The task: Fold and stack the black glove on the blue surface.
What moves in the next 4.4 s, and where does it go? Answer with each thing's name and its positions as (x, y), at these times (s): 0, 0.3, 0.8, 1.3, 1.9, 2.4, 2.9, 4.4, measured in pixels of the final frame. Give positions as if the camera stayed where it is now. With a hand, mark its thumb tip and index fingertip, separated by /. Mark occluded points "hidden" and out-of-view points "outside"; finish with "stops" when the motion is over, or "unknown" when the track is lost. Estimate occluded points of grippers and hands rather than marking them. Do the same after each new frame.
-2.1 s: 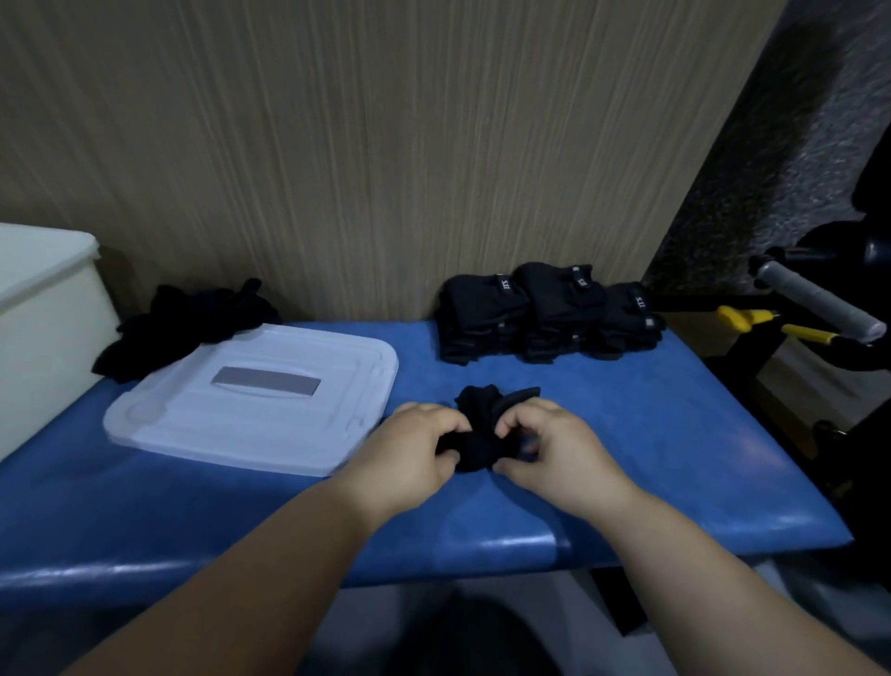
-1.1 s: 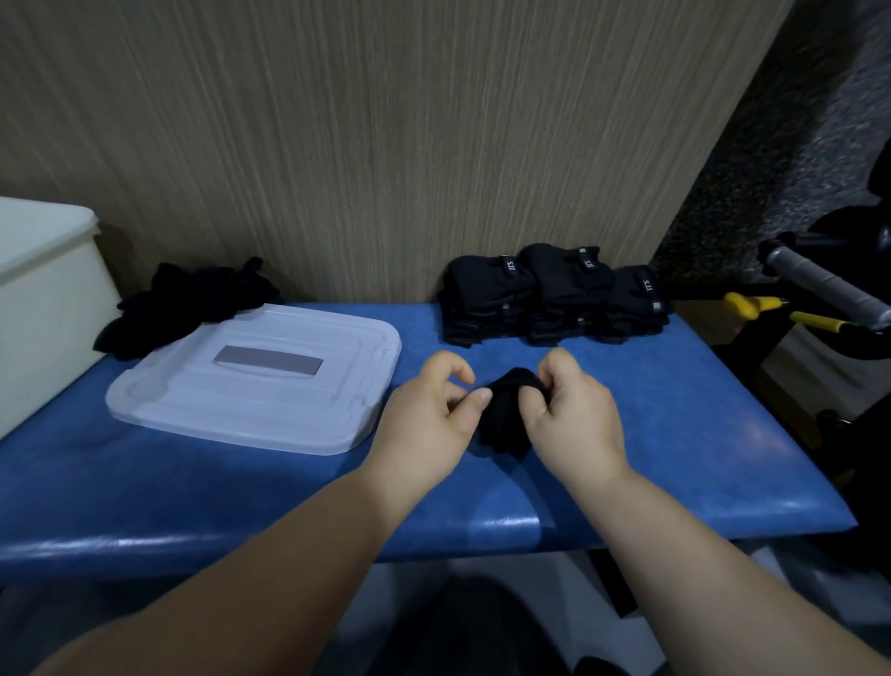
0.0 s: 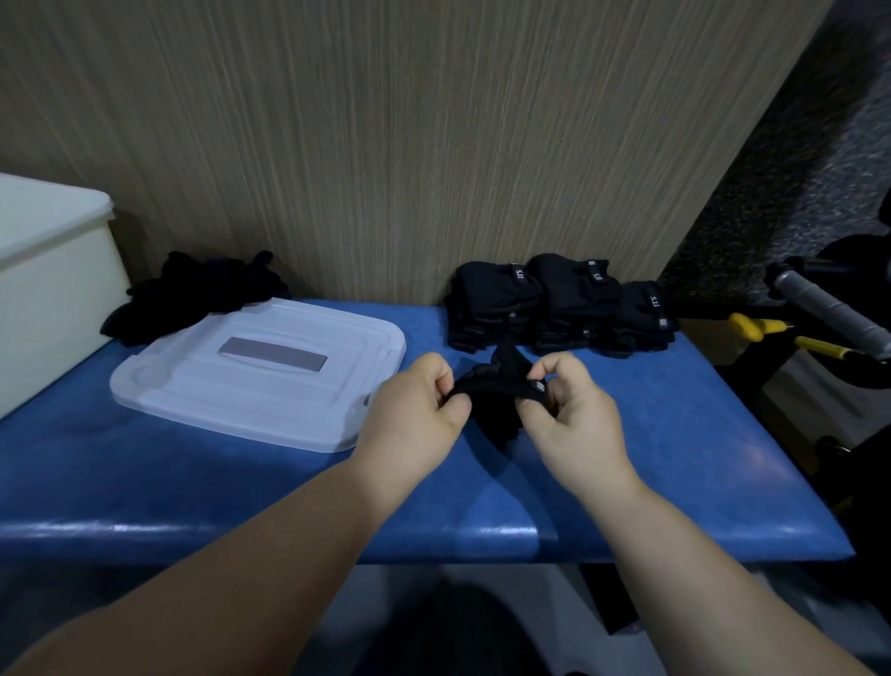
black fingerless glove: (498, 394) (487, 377) (510, 401) (517, 414) (522, 411) (572, 412) (590, 430) (570, 423)
left hand: (459, 394)/(447, 397) (442, 390)/(446, 386) (466, 416)/(501, 375) (495, 382)/(483, 388) (506, 378)/(513, 375) (564, 374)/(543, 377) (603, 400)/(600, 380) (588, 427)/(570, 382)
right hand: (521, 398)/(531, 390) (505, 402)/(537, 385) (548, 364)/(519, 380) (541, 385)/(524, 378) (563, 382)/(542, 371) (622, 393)/(626, 353) (643, 400)/(646, 367) (602, 421)/(613, 387)

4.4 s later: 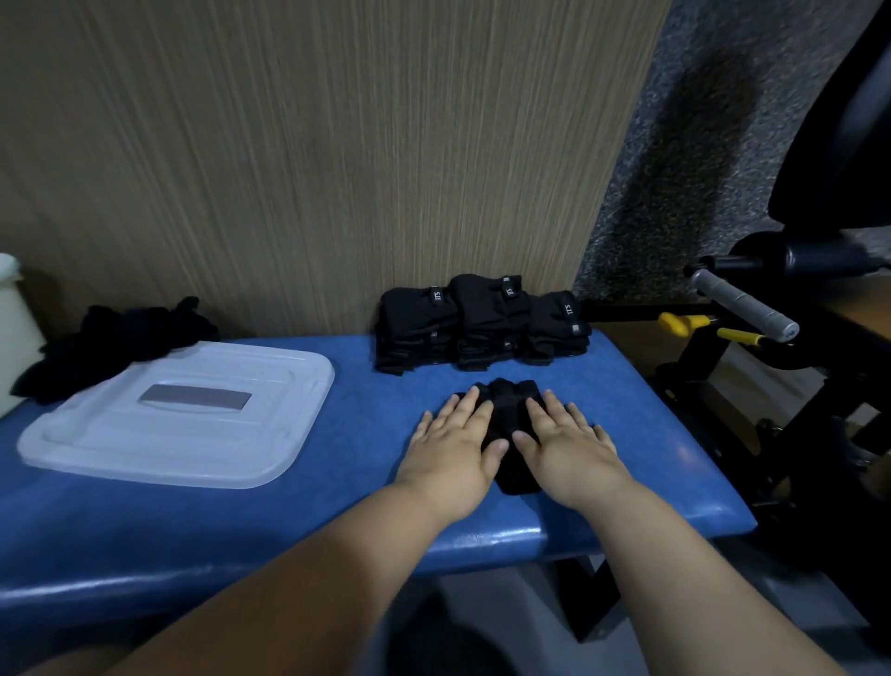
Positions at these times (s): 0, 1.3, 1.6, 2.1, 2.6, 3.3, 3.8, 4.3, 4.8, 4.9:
black fingerless glove: (510, 433) (559, 426) stops
black fingerless glove: (170, 326) (170, 326) (170, 326) (167, 330) (194, 343) (320, 408) (373, 424) (395, 423) (373, 427) (374, 430)
left hand: (502, 435)/(488, 394) (109, 413)/(109, 396) (55, 400)/(41, 380) (76, 392)/(53, 368) (103, 370)/(98, 350) (294, 418)/(304, 396) (352, 454)/(369, 415) (379, 444)/(367, 438) (360, 421)/(344, 425) (359, 419)/(344, 423)
right hand: (517, 427)/(531, 394) (218, 410)/(216, 396) (138, 383)/(148, 356) (128, 335)/(174, 323) (186, 341)/(190, 348) (333, 414)/(323, 417) (379, 444)/(386, 435) (399, 431)/(428, 438) (370, 458)/(391, 445) (374, 466)/(385, 450)

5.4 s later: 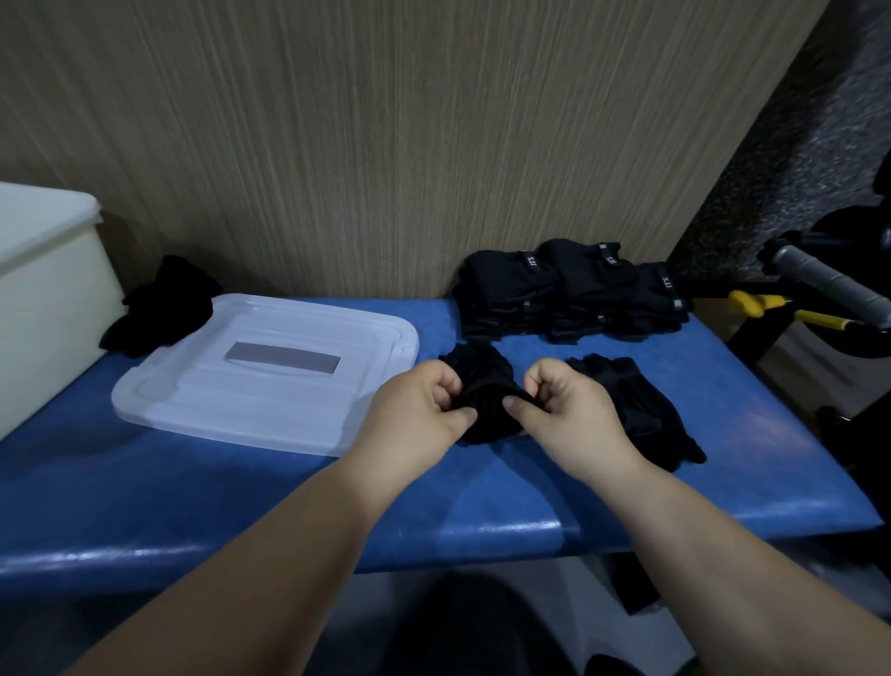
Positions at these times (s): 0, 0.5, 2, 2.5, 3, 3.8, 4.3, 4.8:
black fingerless glove: (638, 407) (638, 407) (638, 407) (638, 407) (638, 407) (638, 407) (614, 417) (615, 421)
black fingerless glove: (484, 393) (487, 378) (484, 390) (518, 396) (529, 415) (530, 417) (556, 428) (556, 428)
left hand: (472, 405)/(463, 396) (449, 387)/(443, 385) (460, 368)/(481, 355) (488, 369)/(486, 359) (490, 385)/(493, 352) (506, 419)/(498, 377) (512, 419)/(503, 378) (516, 416)/(508, 381)
right hand: (507, 398)/(534, 405) (532, 391)/(538, 390) (551, 338)/(523, 372) (543, 367)/(530, 367) (548, 386)/(547, 338) (532, 394)/(524, 351) (649, 407)/(672, 419) (626, 383)/(647, 380)

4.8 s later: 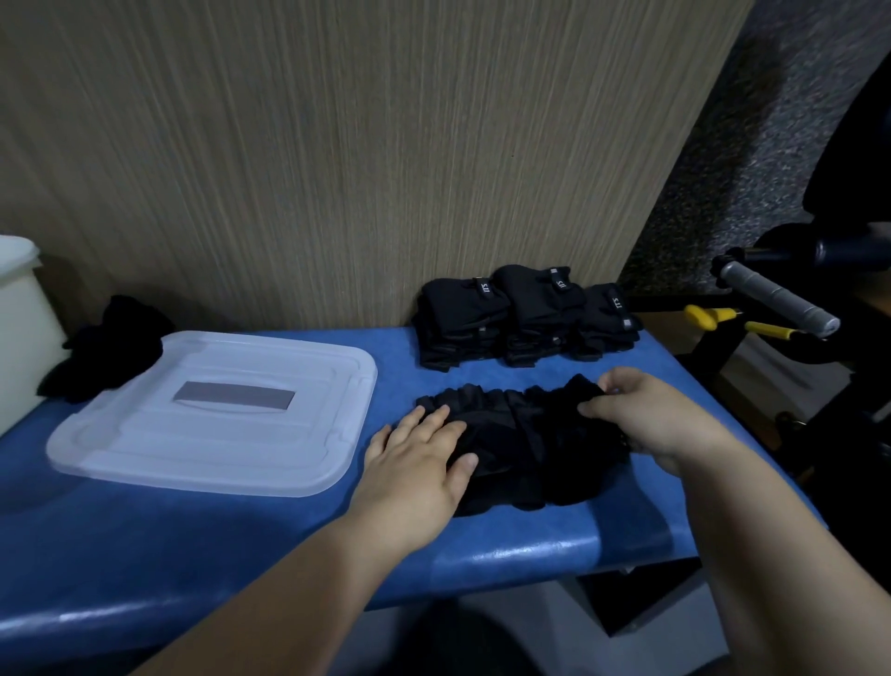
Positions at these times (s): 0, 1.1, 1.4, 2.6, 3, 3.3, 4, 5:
black fingerless glove: (576, 440) (501, 433) (500, 423) (491, 437) (487, 438) (484, 439) (491, 439) (500, 434)
black fingerless glove: (490, 449) (490, 449) (490, 449) (493, 462) (490, 463) (487, 471) (495, 462) (501, 443)
left hand: (470, 444)/(463, 408) (482, 412)/(458, 440) (471, 402)/(460, 440) (488, 426)/(498, 389) (481, 444)/(482, 402) (451, 438)/(461, 407) (449, 461)/(469, 431) (465, 412)/(458, 371)
right hand: (577, 405)/(595, 401) (513, 422)/(524, 437) (517, 405)/(537, 413) (498, 424)/(492, 382) (500, 446)/(493, 403) (514, 433)/(505, 398) (537, 494)/(501, 439) (520, 425)/(535, 379)

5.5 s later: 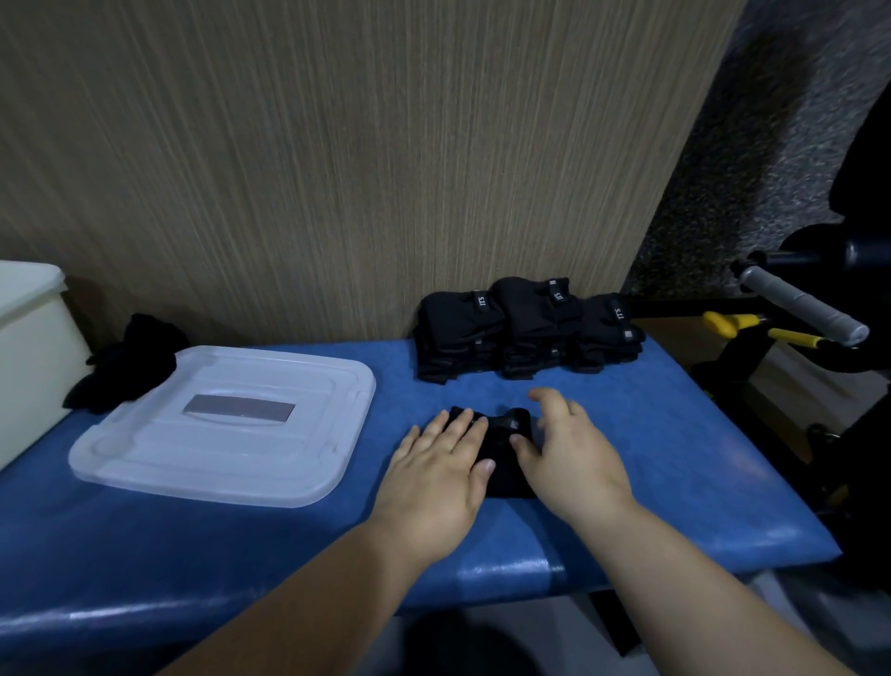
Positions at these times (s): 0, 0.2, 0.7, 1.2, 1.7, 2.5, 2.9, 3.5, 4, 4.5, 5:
black fingerless glove: (498, 452) (493, 455) (484, 454) (479, 459) (503, 389) (626, 310) (603, 313) (595, 323) (594, 331) (601, 321) (615, 308)
black fingerless glove: (498, 460) (495, 463) (487, 462) (479, 467) (503, 397) (625, 318) (602, 320) (592, 330) (591, 338) (598, 328) (615, 316)
left hand: (487, 451)/(483, 404) (487, 455)/(481, 406) (476, 454)/(464, 401) (471, 437)/(425, 404) (494, 365)/(457, 344) (567, 291)/(555, 270) (558, 309)/(544, 282) (557, 315)/(548, 284) (559, 318)/(556, 290) (555, 299)/(543, 268) (364, 353)/(352, 336)
right hand: (517, 427)/(530, 385) (494, 431)/(490, 383) (490, 438)/(493, 399) (489, 454)/(507, 447) (522, 375)/(517, 384) (637, 288)/(645, 284) (611, 292)/(619, 290) (594, 299)/(592, 287) (586, 305)/(581, 289) (606, 281)/(604, 273) (417, 352)/(414, 351)

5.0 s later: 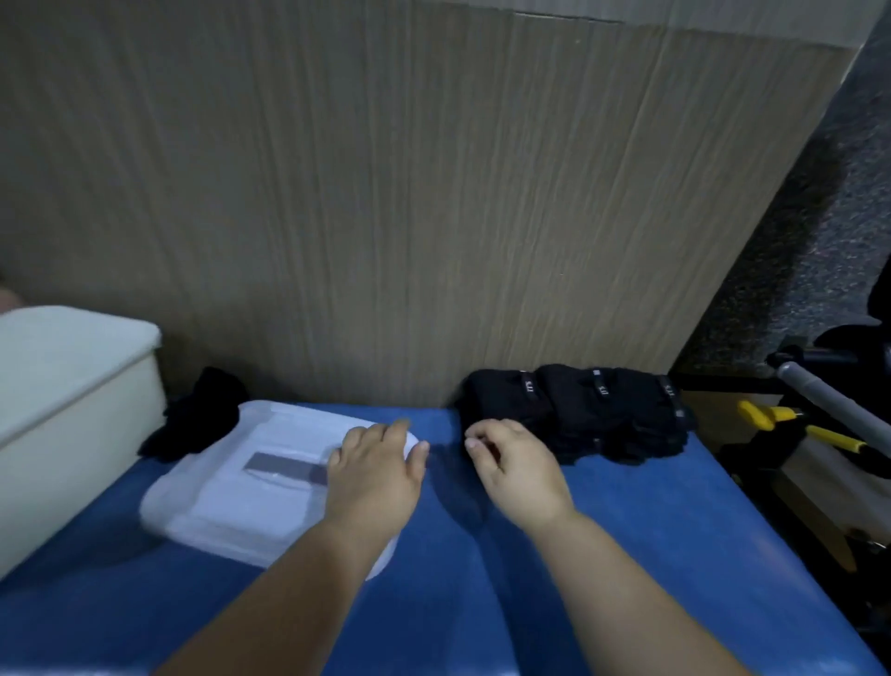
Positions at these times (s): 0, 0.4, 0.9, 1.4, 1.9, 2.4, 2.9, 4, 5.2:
black fingerless glove: (198, 421) (198, 421) (198, 421) (225, 430) (381, 476) (438, 503) (448, 492) (433, 498) (554, 524)
left hand: (421, 435)/(407, 412) (220, 473)/(208, 451) (164, 461)/(139, 438) (188, 446)/(169, 423) (361, 486)/(337, 479) (417, 506)/(394, 506) (415, 493)/(395, 505) (410, 471)/(421, 461) (525, 479)/(504, 438)
right hand: (470, 438)/(465, 434) (300, 470)/(299, 457) (201, 426)/(220, 385) (230, 430)/(228, 429) (393, 482)/(385, 479) (438, 547)/(442, 520) (488, 515)/(495, 518) (475, 554)/(478, 518) (580, 496)/(573, 478)

